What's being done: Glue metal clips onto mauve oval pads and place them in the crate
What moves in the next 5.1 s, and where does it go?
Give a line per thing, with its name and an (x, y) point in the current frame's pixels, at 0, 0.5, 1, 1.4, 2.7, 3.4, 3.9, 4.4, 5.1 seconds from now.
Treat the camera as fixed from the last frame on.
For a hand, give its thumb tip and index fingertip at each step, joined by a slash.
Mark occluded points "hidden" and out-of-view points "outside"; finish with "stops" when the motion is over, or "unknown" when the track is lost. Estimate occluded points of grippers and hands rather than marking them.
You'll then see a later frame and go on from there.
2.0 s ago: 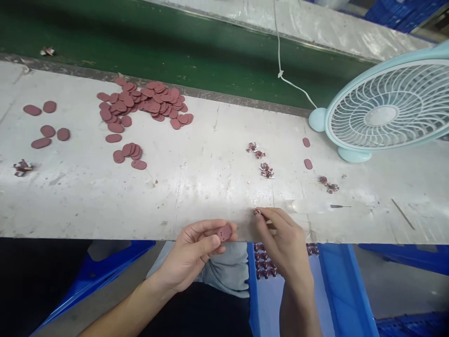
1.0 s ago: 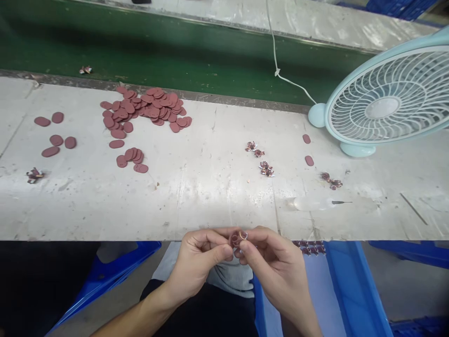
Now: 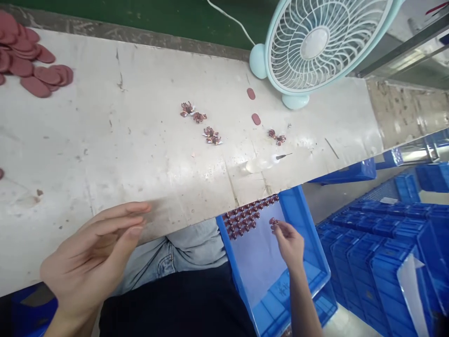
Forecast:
mauve oval pad: (274, 225) (262, 225) (261, 226) hidden hidden hidden hidden hidden hidden
metal clip: (273, 223) (261, 224) (260, 225) hidden hidden hidden hidden hidden hidden
left hand: (146, 226)/(145, 223) (150, 224)/(150, 220) (147, 225)/(144, 222) (142, 227)/(146, 220) outside/(50, 230) unknown
right hand: (275, 223)/(275, 223) (259, 225)/(261, 222) (257, 224)/(260, 221) (258, 220)/(256, 212) outside (137, 94)/(133, 91) (213, 127)/(208, 119) (189, 143)/(183, 118) (196, 157)/(201, 138)

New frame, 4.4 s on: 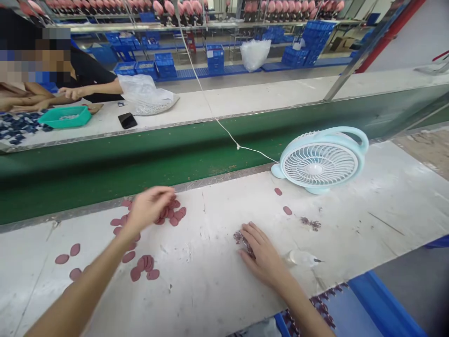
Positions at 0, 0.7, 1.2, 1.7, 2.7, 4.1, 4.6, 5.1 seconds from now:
pile of mauve oval pads: (154, 215) (154, 215) (154, 215) (154, 215) (163, 221) (171, 242) stops
small bunch of mauve oval pads: (145, 267) (147, 260) (150, 272) (159, 269) (159, 269) hidden hidden hidden
left hand: (171, 192)/(173, 190) (159, 251)/(155, 235) (163, 275)/(161, 258) (149, 249)/(143, 231) (164, 222)/(162, 207) (137, 265)/(131, 247) (134, 238)/(129, 227) (121, 222)/(118, 215)
right hand: (243, 249)/(238, 232) (251, 264)/(251, 246) (248, 272)/(244, 250) unknown

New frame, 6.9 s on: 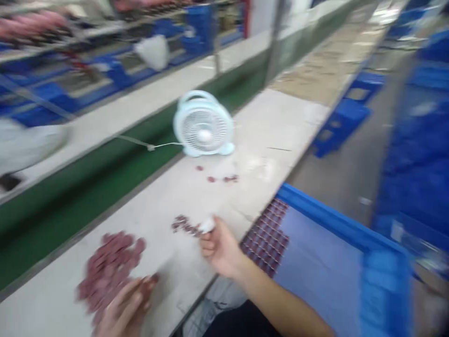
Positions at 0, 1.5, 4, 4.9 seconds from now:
clear glue bottle with needle tip: (208, 226) hidden (204, 235) (217, 195)
mauve oval pad: (149, 284) (146, 291) (159, 281) (159, 278)
left hand: (147, 284)/(145, 276) (141, 293)/(146, 278) (154, 285)/(160, 272) (157, 283)/(158, 273)

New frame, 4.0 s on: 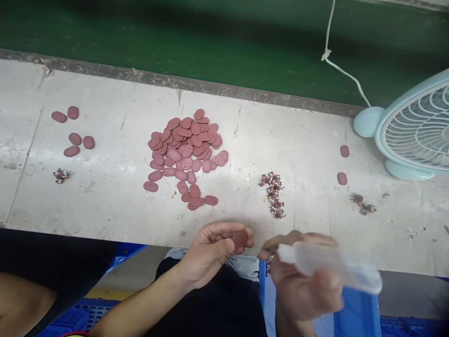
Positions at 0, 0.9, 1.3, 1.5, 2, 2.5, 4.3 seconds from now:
clear glue bottle with needle tip: (326, 263) (338, 211) stops
mauve oval pad: (239, 240) (235, 231) (246, 241) (246, 241) (246, 239) (252, 238) (326, 279)
metal clip: hidden (287, 221) (255, 245) (255, 242) (251, 241) (258, 240) (325, 276)
left hand: (236, 242)/(242, 228) (232, 234)/(235, 223) (241, 249)/(243, 232) (242, 250)/(242, 234) (242, 245)/(241, 246) (243, 244)/(246, 242) (218, 205)/(221, 197)
right hand: (345, 258)/(325, 233) (289, 228)/(287, 219) (255, 251)/(256, 244) (254, 250)/(254, 241) (253, 246)/(252, 240) (263, 245)/(263, 238) (327, 269)/(327, 269)

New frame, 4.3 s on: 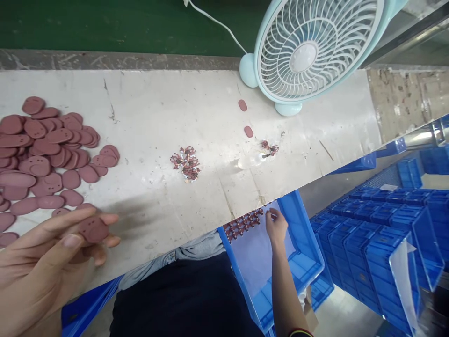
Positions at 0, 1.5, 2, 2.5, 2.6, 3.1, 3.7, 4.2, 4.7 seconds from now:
clear glue bottle with needle tip: (249, 162) hidden hidden (233, 207) (248, 180) hidden hidden (243, 161) (243, 161)
mauve oval pad: (93, 229) (153, 233) (151, 233) (150, 233) (147, 233) (130, 234) (114, 251) (98, 233) (137, 238)
metal clip: hidden outside outside outside outside outside outside (105, 215) (147, 233)
left hand: (89, 221)/(97, 207) (148, 238)/(149, 223) (144, 239)/(149, 222) (145, 237)/(148, 220) (142, 237)/(144, 221) (125, 243)/(132, 227) (99, 261)/(124, 235) (91, 242)/(98, 224) (132, 251)/(128, 235)

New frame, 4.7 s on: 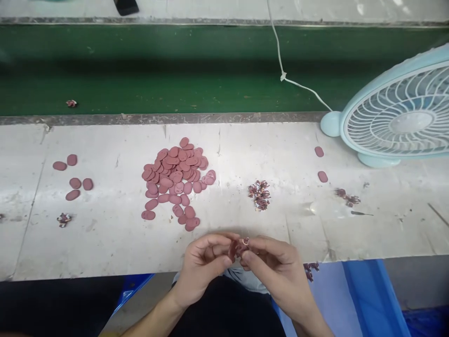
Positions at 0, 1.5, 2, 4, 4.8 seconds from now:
mauve oval pad: (235, 250) (254, 258) (260, 255) (352, 277) hidden
metal clip: (243, 249) (259, 258) (265, 253) (350, 274) hidden
mauve oval pad: hidden hidden hidden (205, 236) (207, 251)
metal clip: hidden (125, 112) (125, 112) (125, 112) (195, 91)
left hand: (231, 258)/(230, 244) (248, 267)/(250, 264) (256, 269)/(257, 264) (202, 238)/(206, 221) (213, 257)/(222, 241)
right hand: (242, 257)/(238, 246) (257, 269)/(259, 261) (262, 262)/(261, 255) (355, 271)/(352, 271) (193, 107)/(195, 94)

